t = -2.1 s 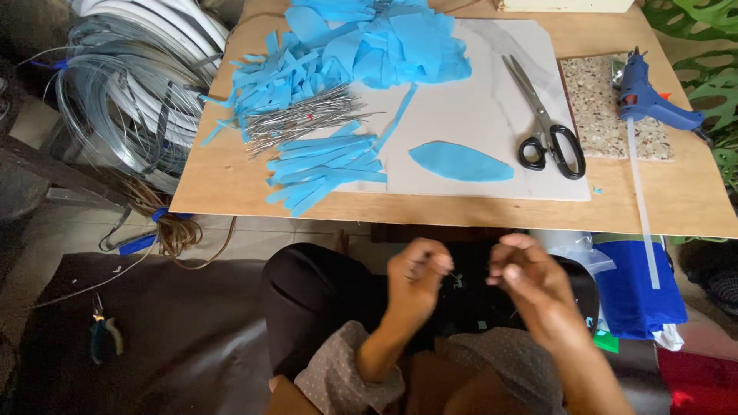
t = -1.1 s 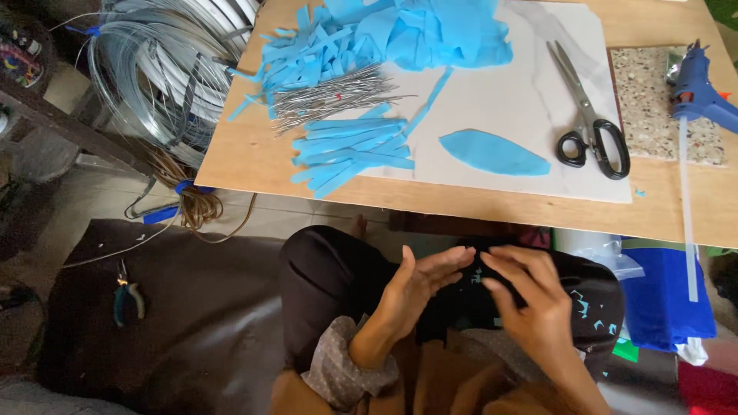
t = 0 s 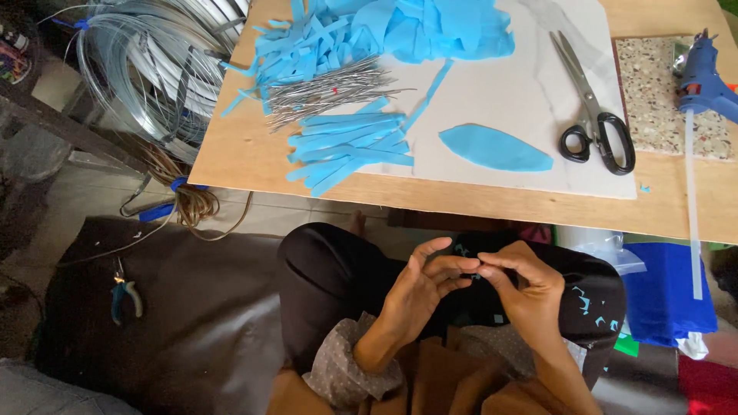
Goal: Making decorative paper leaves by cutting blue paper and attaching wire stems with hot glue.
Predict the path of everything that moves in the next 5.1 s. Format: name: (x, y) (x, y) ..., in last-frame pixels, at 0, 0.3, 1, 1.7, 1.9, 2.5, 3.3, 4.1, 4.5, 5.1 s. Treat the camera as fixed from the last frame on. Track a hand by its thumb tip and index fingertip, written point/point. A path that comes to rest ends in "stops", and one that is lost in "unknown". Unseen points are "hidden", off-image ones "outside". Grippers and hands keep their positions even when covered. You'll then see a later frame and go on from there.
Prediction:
thin wire stem: hidden hidden hidden hidden hidden hidden (328, 79) (441, 214) (469, 213) (477, 229)
left hand: (412, 257)/(449, 240) (412, 260)/(448, 240) (406, 255)/(440, 240) (420, 257)/(427, 248) (406, 276)/(414, 279) (389, 260)/(393, 246) (391, 263)/(395, 250) (416, 191)/(417, 176) (473, 210)/(474, 189) (471, 214)/(482, 202)
right hand: (481, 270)/(480, 258) (486, 265)/(486, 261) (525, 275)/(523, 278) (499, 245)/(493, 221) (411, 152)/(401, 146) (344, 80)/(337, 83) (335, 56)/(335, 58) (480, 229)/(474, 229) (486, 251)/(490, 235) (486, 254)/(481, 241)

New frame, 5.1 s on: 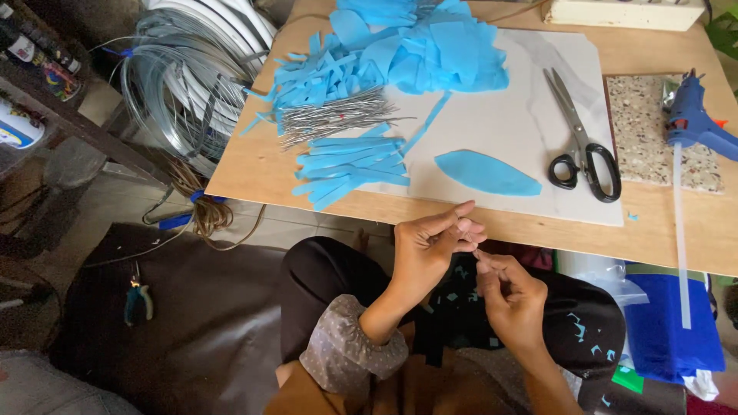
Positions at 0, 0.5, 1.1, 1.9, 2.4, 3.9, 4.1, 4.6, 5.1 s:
thin wire stem: (470, 243) (464, 234) (462, 223) (456, 223) (461, 221) (469, 242) (474, 242) (536, 198) (491, 179)
left hand: (464, 228)/(475, 217) (455, 217)/(460, 204) (472, 231)/(476, 229) (453, 217)/(461, 217) (468, 225)/(476, 225) (436, 198)/(436, 203) (438, 194)/(441, 200) (485, 204)/(475, 170) (478, 192)/(465, 164)
right hand: (479, 268)/(476, 256) (478, 270)/(480, 251) (497, 257)/(498, 268) (532, 262)/(508, 242) (495, 267)/(491, 267) (501, 285)/(498, 284) (504, 282)/(502, 281) (575, 215)/(573, 205) (530, 205)/(522, 192)

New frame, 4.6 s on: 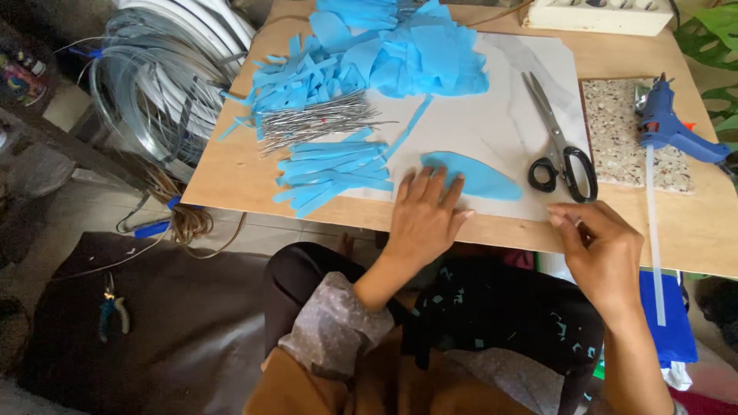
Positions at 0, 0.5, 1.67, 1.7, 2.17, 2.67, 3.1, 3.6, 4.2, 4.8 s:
thin wire stem: (519, 203) (474, 184) stops
blue hot glue gun: (665, 122) (665, 122) (665, 122) (665, 122) (665, 122) (665, 124) (686, 125) outside (489, 124) (483, 129)
left hand: (469, 210)/(459, 175) (462, 197)/(449, 169) (460, 194)/(450, 170) (460, 194)/(450, 170) (469, 203)/(463, 171) (469, 202)/(462, 171) (464, 201)/(460, 171) (464, 205)/(460, 173) (460, 204)/(450, 172) (458, 205)/(448, 173)
right hand: (556, 220)/(555, 210) (513, 210)/(505, 197) (514, 224)/(508, 212) (513, 225)/(507, 214) (518, 229)/(512, 215) (700, 174)/(710, 120) (705, 151)/(720, 124) (684, 106)/(692, 70) (482, 137)/(509, 143) (476, 141)/(502, 144)

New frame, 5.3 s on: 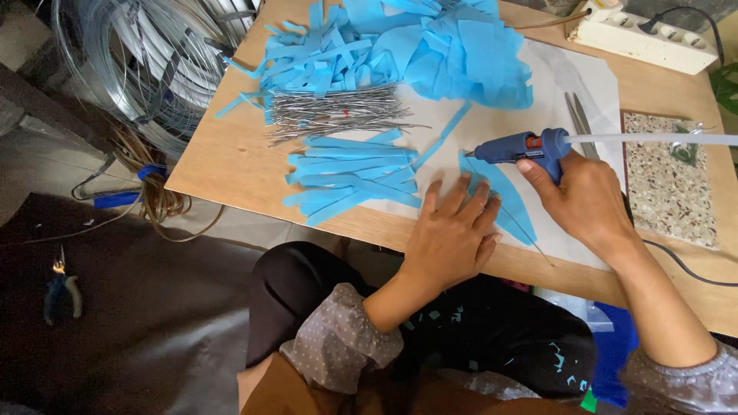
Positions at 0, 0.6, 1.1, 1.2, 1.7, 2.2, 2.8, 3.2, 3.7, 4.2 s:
blue hot glue gun: (529, 149) (535, 156) (543, 158) (550, 158) (544, 166) (546, 167) (555, 178) (558, 179) stops
right hand: (526, 165)/(543, 159) (532, 171)/(556, 171) (539, 173)/(558, 159) (546, 173)/(568, 169) (538, 181)/(571, 196) (539, 183)/(569, 193) (549, 194)/(591, 213) (552, 195)/(589, 209) (559, 200)/(601, 222) (557, 200)/(592, 208)

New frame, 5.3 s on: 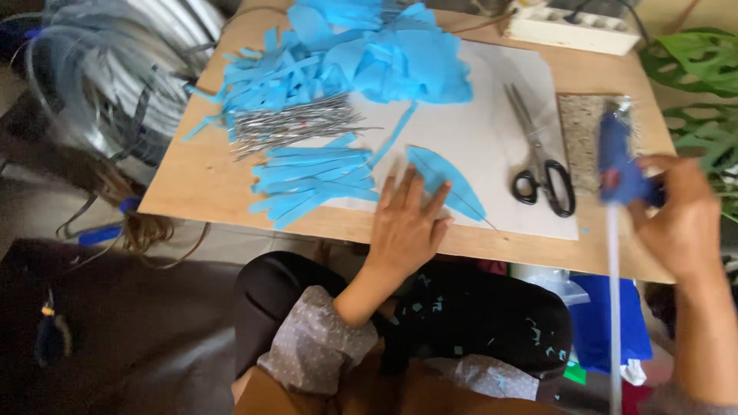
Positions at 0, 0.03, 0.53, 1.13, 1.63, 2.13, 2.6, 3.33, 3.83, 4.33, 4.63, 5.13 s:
blue hot glue gun: (620, 164) (636, 161) (637, 127) (619, 131) stops
thin wire stem: hidden hidden hidden hidden hidden (289, 100) (329, 49) (382, 210) (388, 211) (389, 213) (415, 214) (423, 219)
left hand: (451, 216)/(447, 179) (452, 218)/(447, 178) (458, 228)/(442, 186) (476, 322)/(469, 289) (424, 286)/(438, 259) (426, 275)/(431, 253) (297, 205)/(305, 187) (367, 184)/(361, 170) (377, 192)/(373, 182) (355, 175)/(352, 167) (395, 195)/(397, 193) (400, 197)/(403, 198)
right hand: (640, 200)/(645, 161) (648, 193)/(659, 158) (645, 160)/(658, 129) (460, 133)/(451, 119) (302, 98)/(301, 98) (298, 89)/(295, 90) (350, 12)/(350, 18) (399, 216)/(393, 214) (409, 228)/(398, 227) (418, 236)/(410, 227) (433, 233)/(427, 228) (446, 242)/(439, 245)

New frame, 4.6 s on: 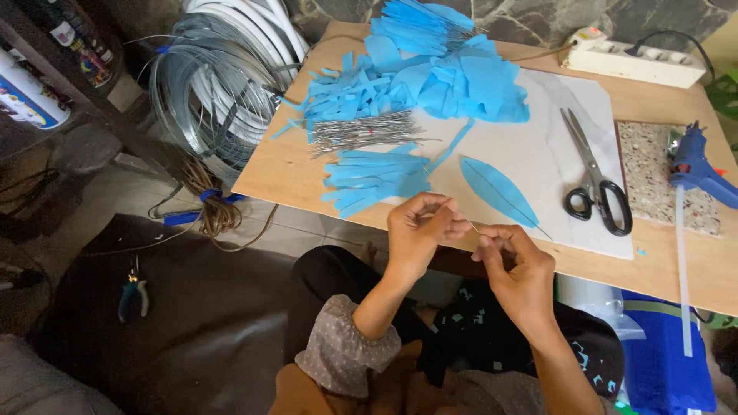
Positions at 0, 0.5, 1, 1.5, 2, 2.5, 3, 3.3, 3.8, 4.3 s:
thin wire stem: (468, 221) (475, 226) (498, 223) (392, 121) hidden hidden hidden hidden hidden hidden
narrow blue paper strip: hidden hidden hidden hidden (368, 185) (451, 147) (482, 173) (477, 161) (473, 169) (470, 171)
left hand: (450, 203)/(452, 202) (455, 205)/(457, 207) (462, 213)/(465, 211) (441, 264)/(446, 254) (408, 265)/(412, 255) (408, 230)/(411, 214) (465, 204)/(458, 181) (463, 202)/(458, 183) (461, 201)/(460, 184) (458, 203)/(463, 188)
right hand: (484, 240)/(479, 234) (496, 249)/(489, 251) (524, 255)/(522, 246) (415, 125)/(409, 126) (379, 189)/(375, 182) (472, 159)/(466, 156) (498, 173)/(498, 172) (493, 163)/(494, 160) (490, 170)/(491, 170) (488, 177)/(487, 176)

